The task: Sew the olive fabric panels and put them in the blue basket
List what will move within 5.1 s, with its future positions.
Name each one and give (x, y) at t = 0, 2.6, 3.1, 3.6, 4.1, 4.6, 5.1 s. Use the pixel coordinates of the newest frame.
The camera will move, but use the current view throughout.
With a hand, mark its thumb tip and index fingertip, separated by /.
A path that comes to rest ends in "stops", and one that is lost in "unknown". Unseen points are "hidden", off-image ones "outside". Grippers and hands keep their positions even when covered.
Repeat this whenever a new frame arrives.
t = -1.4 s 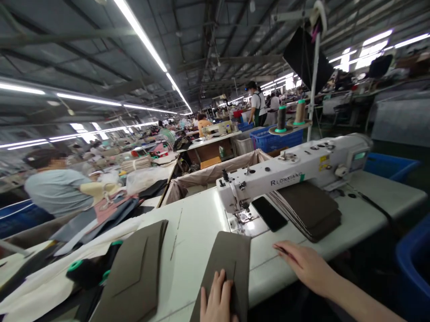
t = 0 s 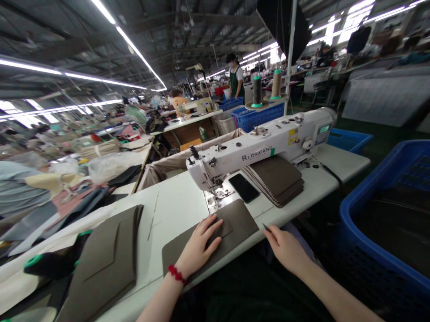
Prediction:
olive fabric panel: (218, 234) hidden hidden (109, 239) stops
olive fabric panel: hidden (410, 241) (425, 217) (231, 242) (204, 251) (210, 241) (210, 236)
thread snips: (268, 232) hidden hidden (269, 226) (218, 214) (224, 215) (223, 215)
right hand: (267, 233)/(269, 239) (388, 243)/(389, 238) outside (259, 230)/(270, 236) (222, 215)/(213, 209) (228, 213)/(221, 210) (230, 212)/(216, 205)

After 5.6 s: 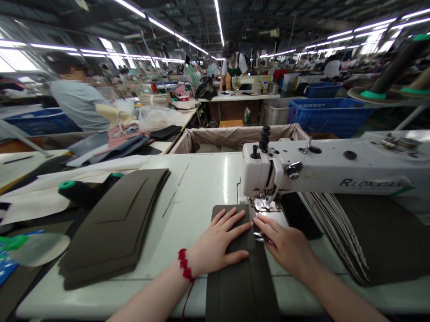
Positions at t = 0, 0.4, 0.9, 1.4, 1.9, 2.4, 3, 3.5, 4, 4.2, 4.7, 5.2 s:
olive fabric panel: (239, 268) (237, 267) (236, 254) (236, 234) (234, 212) (230, 195) (229, 186) (229, 185) (229, 185) (229, 185) (223, 195) (208, 301)
thread snips: (262, 237) (262, 237) (262, 237) (262, 236) (262, 237) (261, 237) (263, 238) (263, 238) (263, 239) (264, 238) (264, 237) (322, 284)
left hand: (247, 257)/(253, 224) (246, 253)/(253, 225) (242, 248)/(252, 230) (242, 240)/(250, 225) (240, 238)/(248, 221) (240, 238)/(248, 222) (240, 233)/(244, 210) (241, 233)/(244, 209) (240, 233)/(243, 208) (240, 233)/(241, 207) (232, 219)/(229, 203) (235, 288)/(240, 258)
right hand: (271, 239)/(254, 220) (272, 239)/(255, 221) (272, 239)/(255, 221) (271, 239)/(255, 221) (272, 239)/(255, 222) (272, 239)/(255, 221) (272, 239)/(256, 221) (271, 239)/(255, 221) (271, 239)/(255, 221) (271, 239)/(255, 222) (270, 240)/(256, 223) (317, 280)/(305, 269)

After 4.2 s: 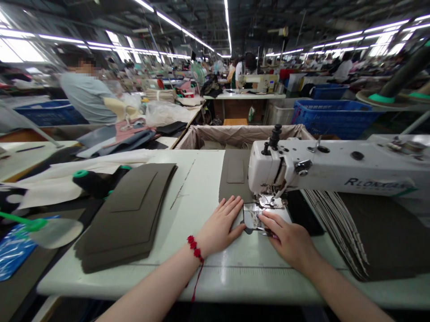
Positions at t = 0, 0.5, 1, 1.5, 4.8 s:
olive fabric panel: (235, 181) (230, 190) (214, 285) (243, 263) hidden
thread snips: (267, 233) (268, 232) (323, 276) (341, 320) hidden
left hand: (245, 226)/(247, 202) (239, 213)/(235, 197) (240, 276)/(246, 249) (266, 285)/(283, 259) unknown
right hand: (274, 234)/(259, 217) (274, 234)/(260, 218) (319, 271)/(307, 262) outside outside

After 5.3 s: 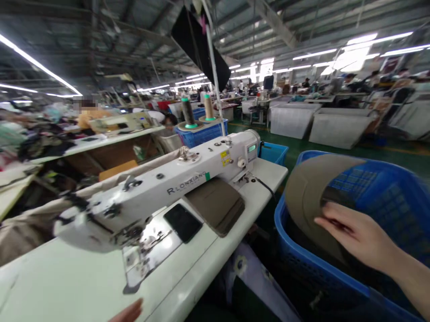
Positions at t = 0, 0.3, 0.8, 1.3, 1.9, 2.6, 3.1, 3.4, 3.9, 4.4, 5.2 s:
olive fabric panel: (316, 197) outside outside outside outside outside outside (108, 320) (105, 297) (95, 278) (88, 264)
thread snips: (333, 221) (205, 317) (141, 286) (149, 277) (149, 279) (148, 278) stops
right hand: (320, 224)/(319, 222) outside (149, 284)/(136, 283) (158, 271)/(137, 268) (161, 270)/(137, 269) stops

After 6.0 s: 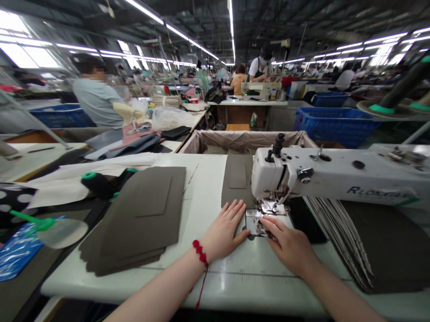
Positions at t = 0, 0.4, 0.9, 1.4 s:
olive fabric panel: (237, 186) (232, 198) (235, 316) outside
thread snips: (270, 235) (271, 236) (311, 301) (306, 319)
left hand: (250, 232)/(249, 206) (248, 225)/(246, 208) (256, 308)/(261, 271) outside/(278, 309)
right hand: (274, 236)/(261, 220) (275, 236)/(261, 222) (304, 301)/(302, 300) (303, 321)/(307, 319)

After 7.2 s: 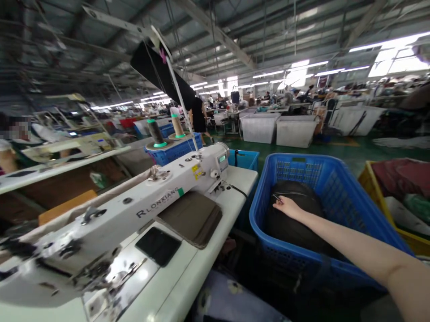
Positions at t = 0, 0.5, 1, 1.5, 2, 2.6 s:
olive fabric panel: hidden (296, 217) (207, 287) outside outside outside
thread snips: (277, 199) (281, 213) (252, 256) outside (125, 318) (126, 317)
right hand: (271, 205)/(272, 203) (280, 215)/(282, 212) (238, 270)/(255, 268) outside (134, 309)/(108, 313) (137, 305)/(108, 313)

